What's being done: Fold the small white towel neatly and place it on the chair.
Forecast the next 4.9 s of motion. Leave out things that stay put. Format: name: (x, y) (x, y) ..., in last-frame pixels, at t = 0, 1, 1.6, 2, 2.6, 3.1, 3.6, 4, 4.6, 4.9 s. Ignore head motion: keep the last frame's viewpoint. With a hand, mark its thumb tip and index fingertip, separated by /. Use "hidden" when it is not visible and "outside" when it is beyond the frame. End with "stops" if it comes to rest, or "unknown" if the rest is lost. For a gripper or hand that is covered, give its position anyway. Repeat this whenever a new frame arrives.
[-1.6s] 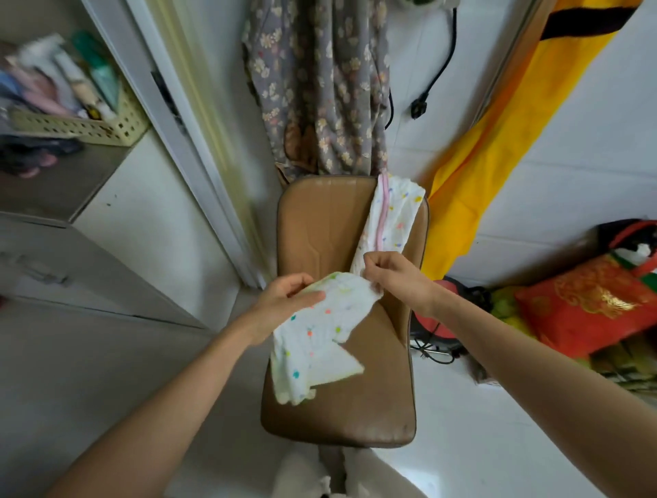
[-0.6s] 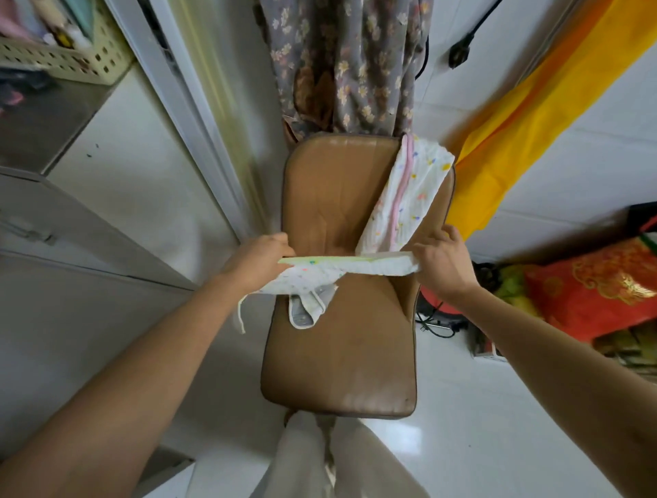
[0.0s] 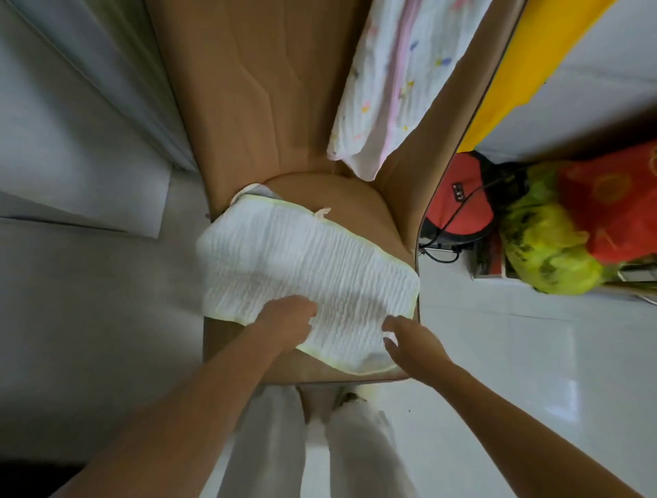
white patterned towel with green trim: (308, 279) (350, 292) (386, 306) (343, 313) (328, 300) (299, 292) (287, 261) (294, 252) (353, 268) (369, 431)
left hand: (313, 317)/(316, 308) (444, 356)/(443, 361) (416, 334)/(412, 339) (285, 311)/(284, 315) (275, 302)/(264, 300) (253, 282)/(246, 272) (254, 240)/(253, 230) (235, 184)/(233, 190) (249, 259)/(256, 202) (228, 436)/(256, 409)
right hand: (384, 334)/(383, 325) (471, 280)/(477, 280) (461, 271)/(464, 263) (340, 239)/(324, 231) (289, 264)/(264, 260) (288, 258)/(277, 241) (349, 249)/(315, 234) (390, 233)/(399, 224) (481, 240)/(484, 233) (504, 410)/(514, 406)

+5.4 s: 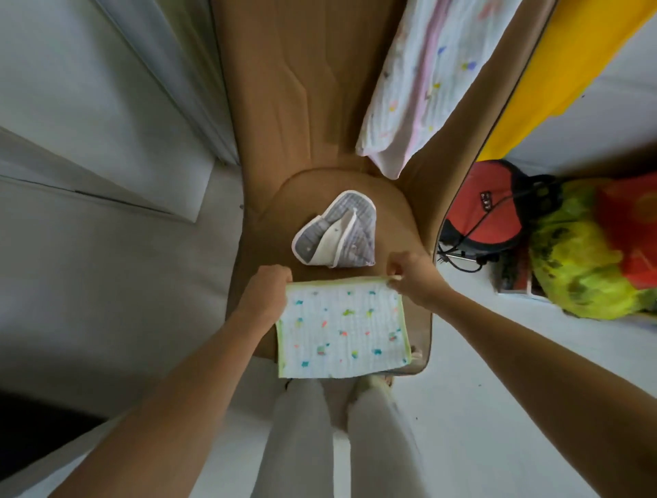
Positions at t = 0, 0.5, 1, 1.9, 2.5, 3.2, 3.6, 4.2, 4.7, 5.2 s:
white patterned towel with green trim: (342, 329) (340, 290) (336, 297) (334, 299) (329, 302) (296, 298) (333, 291) (347, 297) (342, 302) (328, 291)
left hand: (280, 285)/(288, 282) (294, 258)/(292, 254) (283, 329)/(293, 323) (327, 311)/(318, 281) (285, 286)/(273, 297) (260, 274)/(260, 284) (355, 300)/(342, 280) (330, 273)/(333, 260) (330, 301)/(322, 299) (324, 328)/(314, 282)
right hand: (392, 284)/(391, 278) (391, 261)/(390, 251) (405, 323)/(395, 321) (342, 303)/(344, 274) (342, 299)/(340, 274) (302, 300)/(304, 273) (384, 284)/(370, 287) (370, 287)/(376, 287) (356, 270)/(360, 271) (360, 275)/(362, 281)

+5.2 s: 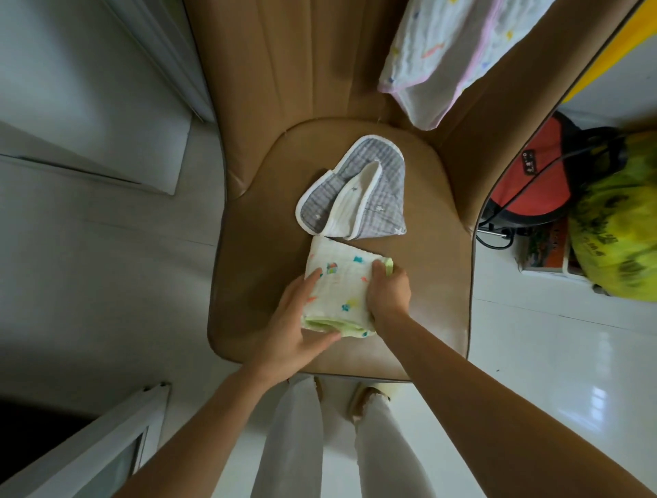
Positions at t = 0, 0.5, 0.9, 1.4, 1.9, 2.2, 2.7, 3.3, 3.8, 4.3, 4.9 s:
white patterned towel with green trim: (344, 287) (344, 288) (300, 305) (296, 195) (323, 149) stops
grey and white star towel: (356, 193) (356, 193) (356, 193) (356, 193) (387, 233) (390, 233) (413, 239) (471, 341) (340, 265) (334, 337) (330, 322)
left hand: (338, 333)/(322, 273) (294, 329)/(321, 293) (255, 273)/(277, 293) (268, 170)/(263, 182) (300, 128)/(283, 125) (333, 171)/(326, 127) (358, 287)/(366, 225) (356, 302)/(355, 306) (286, 321)/(305, 292) (293, 332)/(282, 344) (279, 300)/(251, 282)
right hand: (381, 260)/(381, 266) (385, 250)/(387, 262) (327, 255)/(334, 270) (316, 170)/(330, 167) (366, 217)/(374, 220) (373, 274)/(372, 249) (398, 263)/(383, 239) (521, 272)/(501, 284) (452, 302)/(404, 259) (397, 312)/(392, 306) (381, 293)/(396, 271)

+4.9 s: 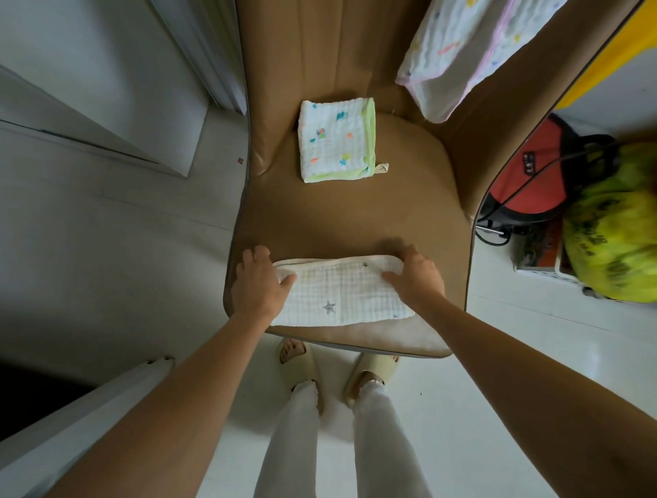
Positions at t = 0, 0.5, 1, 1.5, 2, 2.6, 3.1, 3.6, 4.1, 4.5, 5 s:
grey and white star towel: (339, 292) (351, 279) (331, 264) (348, 256) (365, 252) (353, 250) (342, 185) (338, 134) (338, 145) stops
white patterned towel with pink trim: (467, 51) (467, 51) (467, 51) (467, 51) (467, 51) (467, 51) (467, 51) (467, 51) (467, 51) outside outside
left hand: (292, 271)/(266, 253) (295, 257)/(281, 264) (271, 245)/(267, 254) (313, 229)/(309, 232) (384, 244)/(373, 228) (328, 233)/(313, 233) (310, 154)/(306, 160) (323, 137)/(318, 103) (400, 23)/(395, 4) outside unknown
right hand: (386, 271)/(400, 253) (372, 257)/(366, 237) (335, 275)/(331, 244) (388, 238)/(389, 222) (404, 235)/(390, 248) (369, 256)/(374, 251) (366, 180)/(371, 186) (356, 147)/(356, 115) (499, 13)/outside outside unknown

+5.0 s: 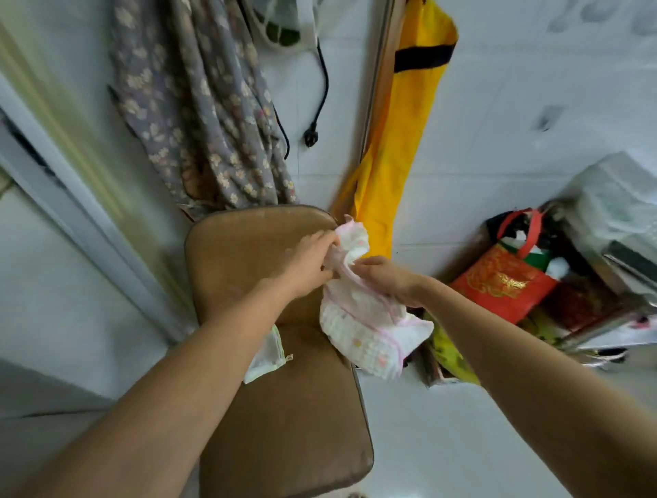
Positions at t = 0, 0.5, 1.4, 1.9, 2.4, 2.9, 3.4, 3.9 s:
white patterned towel with pink trim: (364, 313) (391, 372) (356, 363) (305, 427) (293, 476) (276, 431) (283, 404) (275, 409)
left hand: (334, 271)/(342, 243) (383, 305)/(368, 311) (257, 316)/(263, 312) (210, 419)/(214, 419) (207, 482)/(193, 478) (210, 401)/(203, 415) (187, 418)/(189, 415) (169, 433)/(168, 440)
right hand: (347, 264)/(345, 277) (440, 329)/(426, 312) (431, 332)/(432, 346) (394, 376)/(395, 375) (377, 457)/(388, 437) (314, 365)/(314, 365) (227, 490)/(227, 473) outside

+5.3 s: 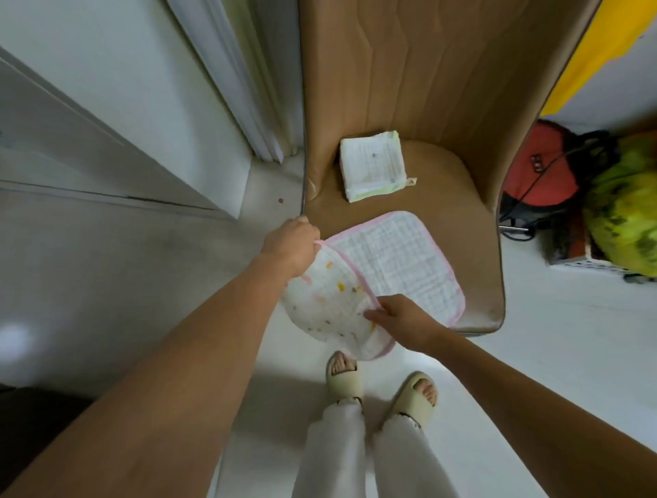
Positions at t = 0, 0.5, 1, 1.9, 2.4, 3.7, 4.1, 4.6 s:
white patterned towel with pink trim: (368, 285) (392, 283) (391, 287) (481, 199) (517, 204) (430, 291) (414, 284) (420, 282)
left hand: (317, 241)/(311, 244) (399, 208)/(397, 209) (415, 232)/(422, 230) (500, 182)/(488, 172) (422, 156)/(420, 171) (394, 306)/(390, 313) (379, 247)/(371, 251) (376, 265)/(361, 272)
right hand: (364, 310)/(366, 324) (461, 284)/(457, 294) (452, 286)/(449, 280) (555, 194)/(560, 202) (590, 177)/(601, 182) (487, 314)/(481, 315) (461, 253)/(456, 247) (416, 278)/(415, 252)

